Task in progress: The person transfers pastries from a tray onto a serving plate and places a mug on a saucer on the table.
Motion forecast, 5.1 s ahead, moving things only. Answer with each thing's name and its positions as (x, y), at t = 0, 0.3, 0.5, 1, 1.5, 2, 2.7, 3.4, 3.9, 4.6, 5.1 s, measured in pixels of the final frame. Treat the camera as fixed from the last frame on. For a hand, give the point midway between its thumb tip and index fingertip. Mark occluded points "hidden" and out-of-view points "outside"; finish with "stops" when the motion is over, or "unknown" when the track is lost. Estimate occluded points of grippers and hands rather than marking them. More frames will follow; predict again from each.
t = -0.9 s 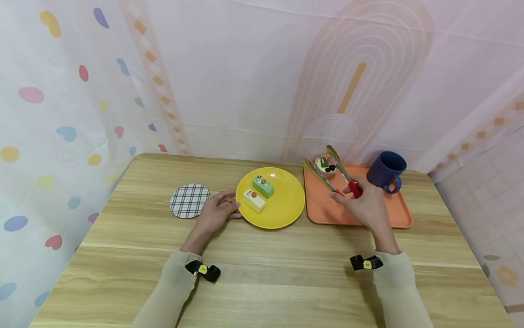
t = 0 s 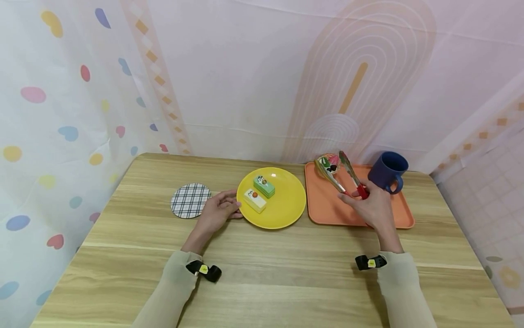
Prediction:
metal tongs with red handles: (352, 190) (352, 190) (353, 190) (351, 190) (348, 189) (345, 189) (345, 189) (346, 189) (346, 190) (344, 192) (342, 194)
right hand: (334, 189) (335, 191) (335, 193) (335, 192) (331, 190) (329, 190) (329, 189) (330, 189) (330, 189) (327, 191) (325, 194)

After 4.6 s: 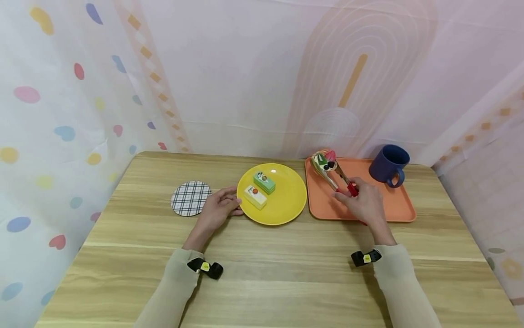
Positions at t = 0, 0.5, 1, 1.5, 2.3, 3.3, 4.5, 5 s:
metal tongs with red handles: (345, 187) (343, 189) (339, 193) (333, 198) (322, 205) (317, 214) (321, 213) (324, 211)
round fruit tart: (324, 161) (321, 163) (316, 166) (308, 171) (296, 181) (289, 190) stops
right hand: (327, 187) (326, 189) (321, 193) (315, 199) (305, 206) (300, 214) (301, 212) (304, 209)

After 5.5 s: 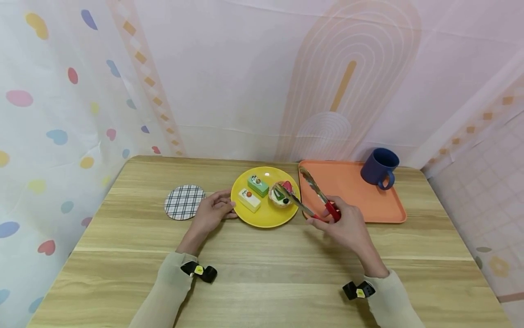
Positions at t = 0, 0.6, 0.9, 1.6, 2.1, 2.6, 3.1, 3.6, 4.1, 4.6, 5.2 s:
metal tongs with red handles: (323, 211) (333, 210) (341, 210) (358, 212) (371, 216) (376, 219) (384, 226) (389, 231) (388, 237) (384, 239) (382, 240)
right hand: (304, 209) (313, 207) (320, 207) (339, 207) (352, 210) (359, 213) (364, 220) (372, 227) (371, 233) (366, 238) (368, 234)

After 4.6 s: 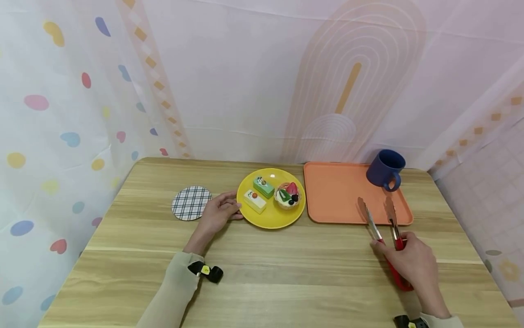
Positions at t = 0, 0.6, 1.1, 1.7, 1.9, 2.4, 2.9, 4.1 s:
left hand: (228, 198) (228, 198) (228, 197) (222, 191) (217, 191) (201, 191) (182, 197) (175, 205)
right hand: (372, 240) (374, 236) (374, 230) (378, 221) (378, 217) (378, 206) (381, 196) (389, 179)

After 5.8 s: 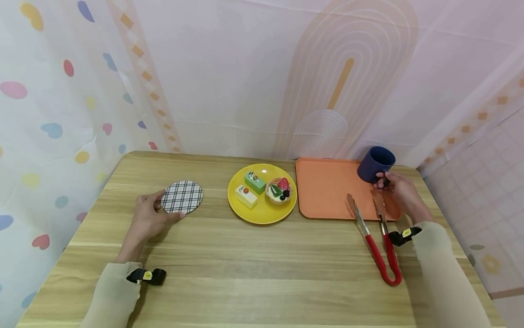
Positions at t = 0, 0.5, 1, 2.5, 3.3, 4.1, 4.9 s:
dark blue mug: (376, 164) (377, 164) (380, 165) (380, 161) (371, 161) (357, 160) (339, 159)
right hand: (367, 175) (371, 175) (374, 175) (374, 173) (365, 175) (353, 175) (338, 175)

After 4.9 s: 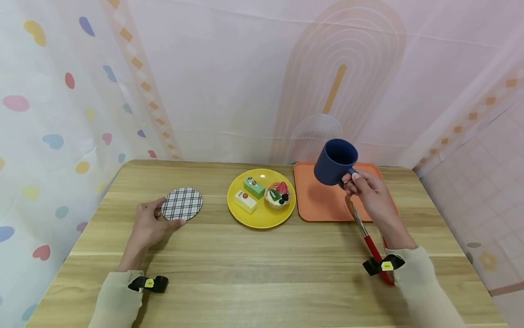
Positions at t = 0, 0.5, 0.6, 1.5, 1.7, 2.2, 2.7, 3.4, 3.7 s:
dark blue mug: (336, 161) (323, 162) (321, 162) (302, 163) (298, 164) (284, 166) (272, 169) (254, 171) hidden
right hand: (335, 178) (324, 178) (321, 178) (303, 179) (299, 180) (286, 183) (274, 184) (256, 187) unknown

